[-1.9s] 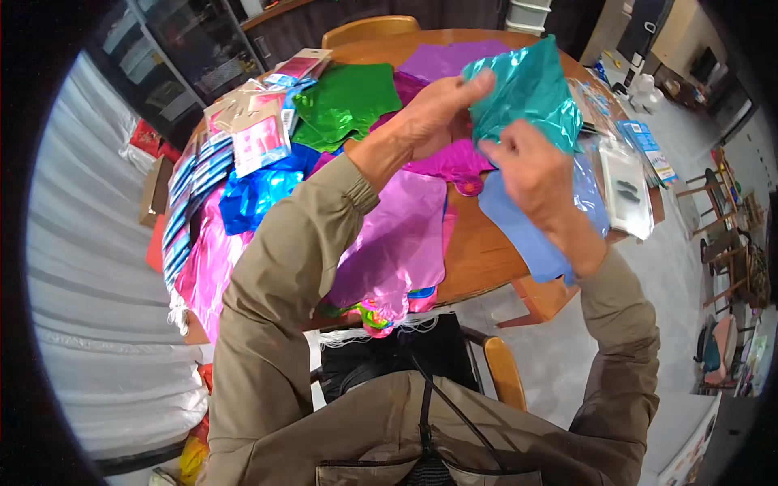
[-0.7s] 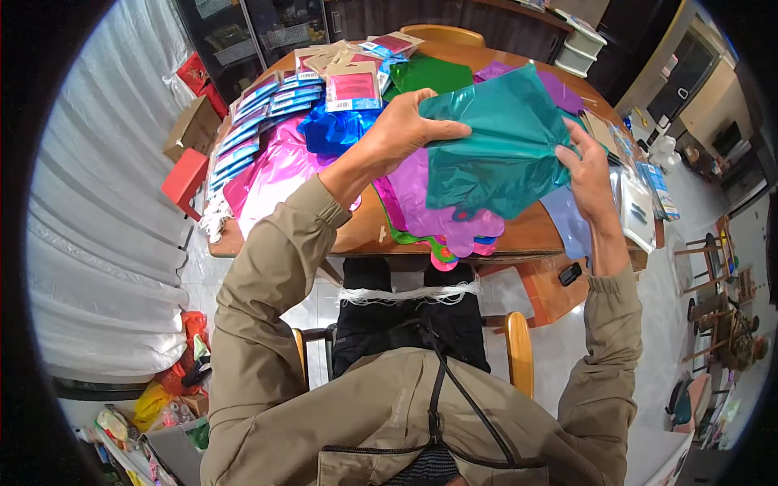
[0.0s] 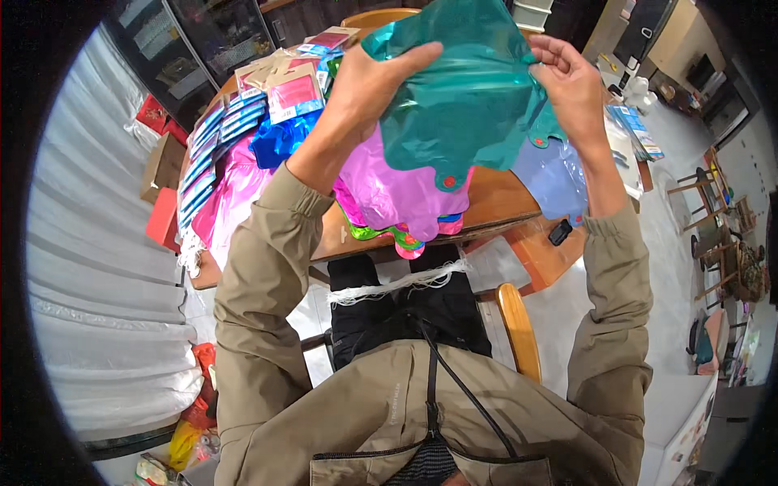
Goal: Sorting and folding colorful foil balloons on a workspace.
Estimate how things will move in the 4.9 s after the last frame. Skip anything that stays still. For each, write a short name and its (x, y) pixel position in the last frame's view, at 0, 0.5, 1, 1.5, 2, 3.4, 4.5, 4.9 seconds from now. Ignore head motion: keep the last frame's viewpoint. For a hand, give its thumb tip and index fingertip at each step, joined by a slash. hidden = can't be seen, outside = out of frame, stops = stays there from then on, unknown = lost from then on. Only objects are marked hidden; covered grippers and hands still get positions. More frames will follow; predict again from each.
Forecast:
teal foil star balloon: (459, 95) (474, 111) (465, 107) (458, 85) (480, 130) (407, 91) (418, 187) (402, 184)
teal foil star balloon: (547, 126) (543, 133) (541, 132) hidden hidden (537, 101) (523, 104) (523, 104)
left hand: (444, 60)/(432, 60) (437, 86)/(429, 83) (440, 78)/(425, 77) (439, 90)/(424, 89) (466, 118)/(459, 110) (367, 43)/(375, 36) (426, 133)/(413, 123) (426, 132)/(418, 121)
right hand: (539, 71)/(533, 43) (545, 95)/(533, 63) (531, 98)/(525, 76) (510, 109)/(514, 102) (527, 75)/(530, 79) (559, 91)/(557, 92) (555, 117)/(553, 110) (564, 217)/(560, 183)

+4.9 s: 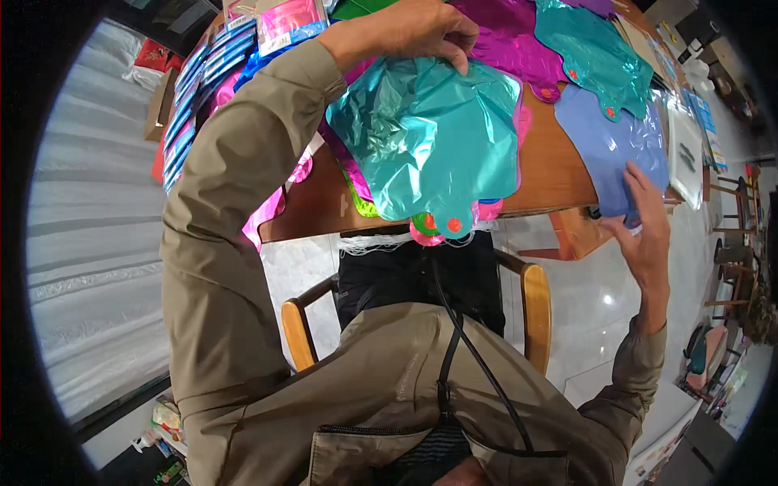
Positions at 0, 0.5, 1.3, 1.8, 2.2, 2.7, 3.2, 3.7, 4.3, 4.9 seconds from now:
light blue foil star balloon: (614, 148) (614, 148) (607, 130) (615, 135) (616, 135) (614, 134) (613, 129) (610, 125) stops
left hand: (464, 69)/(454, 53) (463, 56)/(481, 37) (597, 208)/(607, 184) (598, 160)/(596, 153) (598, 154)/(601, 146) (599, 175)/(602, 169) (602, 170)/(602, 163) (596, 168)/(600, 159) (601, 161)/(598, 155) (598, 158)/(596, 155)
right hand: (618, 215)/(625, 174) (614, 218)/(616, 189) (624, 188)/(623, 188) (649, 198)/(652, 190) (646, 204)/(649, 198) (631, 207)/(635, 206) (632, 186)/(637, 177) (618, 180)/(621, 178) (612, 176)/(616, 171) (616, 173)/(614, 169)

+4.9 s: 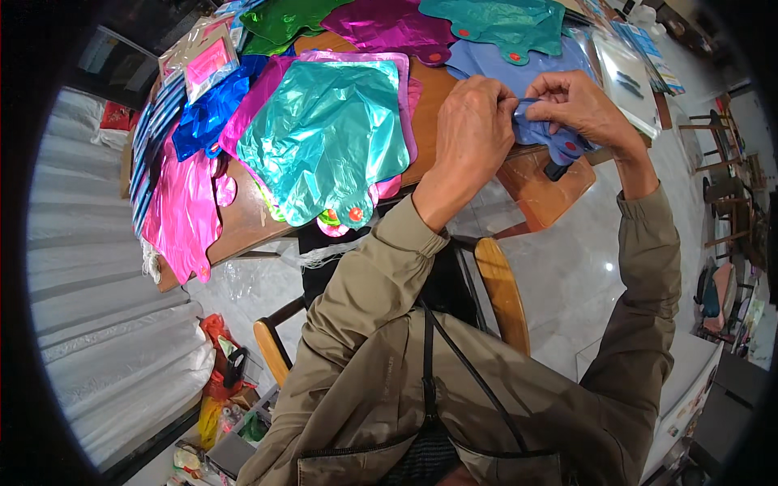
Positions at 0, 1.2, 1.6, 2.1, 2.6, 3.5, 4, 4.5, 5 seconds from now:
light blue foil star balloon: (520, 75) (527, 84) (582, 30) (641, 12) (553, 63) (530, 81) (529, 101) (534, 116) (532, 92)
light blue foil star balloon: hidden hidden (589, 33) (646, 16) (561, 66) (537, 85) (539, 115) (556, 140) (635, 31)
left hand: (508, 104)/(506, 102) (521, 109)/(522, 94) (538, 112)/(530, 87) (533, 109)/(526, 84) (523, 69)/(537, 71) (494, 112)/(485, 110) (505, 117)/(498, 118) (499, 114)/(505, 127) (470, 114)/(477, 115)
right hand: (535, 114)/(534, 112) (546, 81)/(546, 80) (633, 14)/(623, 11) (684, 16)/(678, 15) (531, 109)/(552, 110) (531, 148)/(541, 142) (517, 141)/(529, 130) (537, 126)/(545, 121) unknown

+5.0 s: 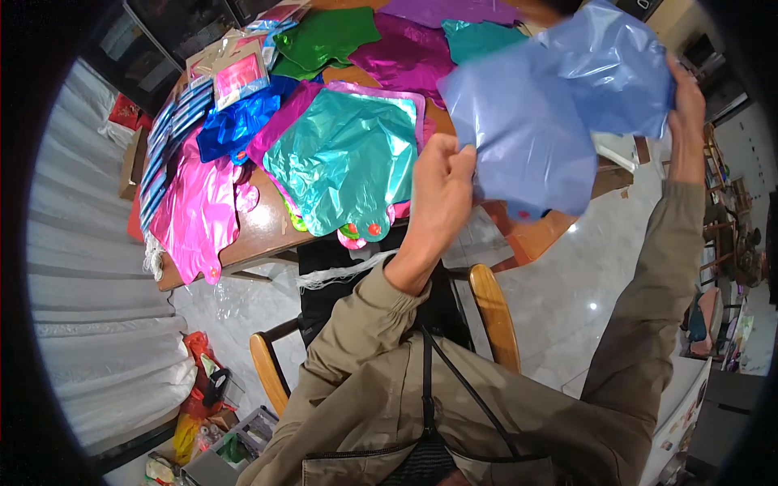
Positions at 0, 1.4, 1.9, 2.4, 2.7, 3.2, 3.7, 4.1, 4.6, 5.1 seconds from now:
light blue foil star balloon: (520, 134) (328, 155) (323, 175) (318, 184) (316, 198) (325, 195) (336, 193) (343, 193) stops
light blue foil star balloon: (610, 73) (516, 113) stops
stack of multicolored foil balloons: (343, 163) (343, 163) (343, 163) (340, 176) (337, 188) (341, 186) (350, 185) (358, 185) stops
left hand: (470, 151)/(475, 153) (290, 186)/(270, 160) (274, 209)/(240, 186) (339, 259)/(348, 252) (349, 254)/(370, 245) (355, 235)/(382, 235) (353, 229)/(382, 235) (350, 237)/(375, 256) (340, 229)/(359, 233) (350, 233)/(379, 238)
right hand: (666, 57)/(662, 59) (420, 216)/(421, 229) (395, 215)/(394, 243) (368, 236)/(375, 258) (369, 262)/(377, 283) (412, 242)/(408, 250) (412, 251)/(410, 264) (413, 257)/(413, 271) (412, 259)/(412, 270) (428, 236)/(422, 247)

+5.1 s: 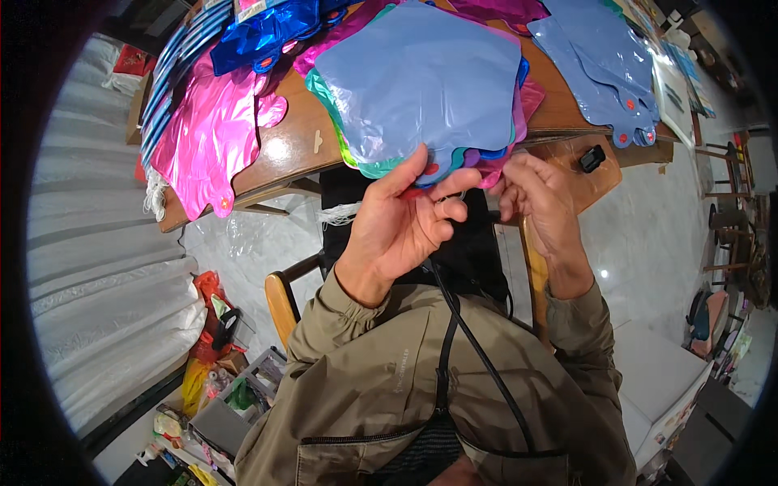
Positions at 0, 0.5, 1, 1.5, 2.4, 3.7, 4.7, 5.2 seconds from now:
light blue foil star balloon: (418, 87) (412, 80) (399, 79) (391, 91) (393, 82) (350, 96) (365, 86) (376, 83)
stack of multicolored foil balloons: (418, 91) (412, 85) (397, 83) (390, 94) (392, 84) (345, 94) (379, 89) (387, 88)
left hand: (411, 150)/(452, 159) (416, 145)/(471, 151) (397, 141)/(454, 157) (423, 153)/(450, 162) (439, 151)/(468, 157) (444, 156)/(458, 192) (441, 157)/(459, 195) (452, 168)/(465, 199)
right hand: (504, 167)/(495, 179) (498, 160)/(491, 166) (458, 159)/(457, 180) (458, 180)/(461, 197) (488, 126)/(494, 139) (306, 69)/(289, 60) outside outside

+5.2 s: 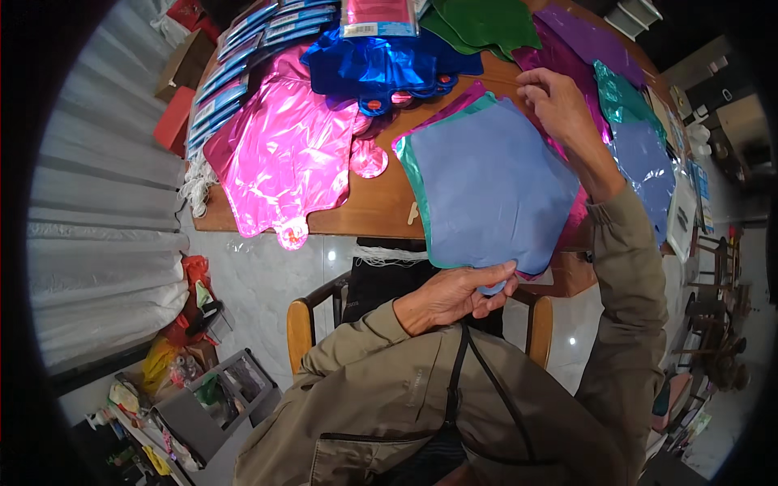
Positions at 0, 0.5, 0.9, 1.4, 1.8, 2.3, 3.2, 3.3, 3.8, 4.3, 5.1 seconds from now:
light blue foil star balloon: (489, 188) (485, 183) (481, 186) (483, 184) (481, 180) (486, 180) (499, 182) (501, 183) (499, 178) (519, 184) (509, 197)
stack of multicolored foil balloons: (489, 188) (485, 183) (481, 186) (483, 184) (481, 180) (486, 180) (499, 182) (501, 183) (499, 178) (519, 184) (509, 197)
left hand: (508, 262)/(511, 288) (503, 254)/(507, 285) (493, 247)/(491, 284) (494, 248)/(492, 281) (495, 248)/(495, 277) (495, 254)/(492, 277) (498, 251)/(496, 283) (498, 252)/(501, 282) (499, 251)/(502, 279) (493, 244)/(504, 277) (471, 242)/(509, 248)
right hand: (523, 91)/(515, 84) (605, 177)/(603, 176) (588, 191)/(584, 207) (605, 176)/(596, 204) (552, 180)/(561, 201) (536, 189)/(556, 171) (556, 193)/(569, 181) (558, 187)/(566, 173) (555, 176)/(559, 156) (572, 181)/(592, 165) (565, 187)/(585, 174)

